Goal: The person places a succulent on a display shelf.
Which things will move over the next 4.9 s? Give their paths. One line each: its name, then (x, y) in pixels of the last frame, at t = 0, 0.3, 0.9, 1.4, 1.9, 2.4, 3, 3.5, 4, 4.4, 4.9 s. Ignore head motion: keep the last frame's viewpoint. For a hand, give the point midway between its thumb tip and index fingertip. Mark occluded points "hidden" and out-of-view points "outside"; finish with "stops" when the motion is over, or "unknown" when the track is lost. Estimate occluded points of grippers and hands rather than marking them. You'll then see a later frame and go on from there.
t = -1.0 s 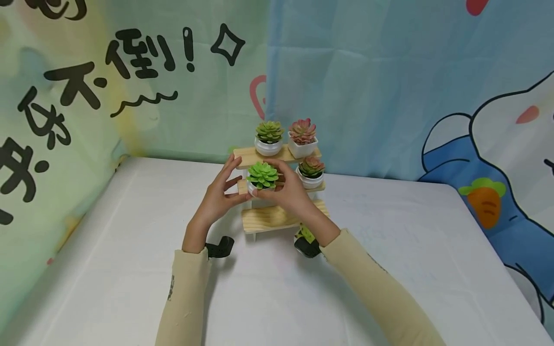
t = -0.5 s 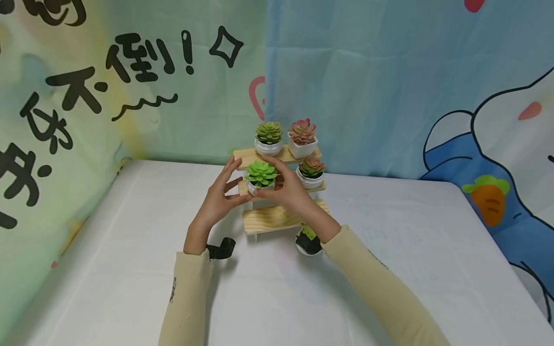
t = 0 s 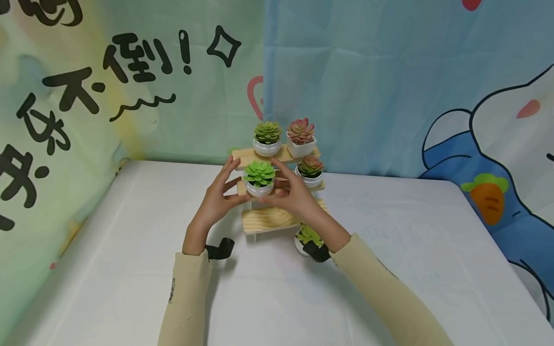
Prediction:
yellow-green succulent in white pot: (308, 239) (308, 239) (308, 239) (308, 239) (308, 239) (311, 238) (311, 240) (315, 248) (321, 251) (320, 245) (307, 227)
right hand: (285, 177) (292, 184) (309, 202) (330, 215) (333, 230) (324, 235) (325, 235) (328, 241) (333, 244) (332, 237) (321, 221)

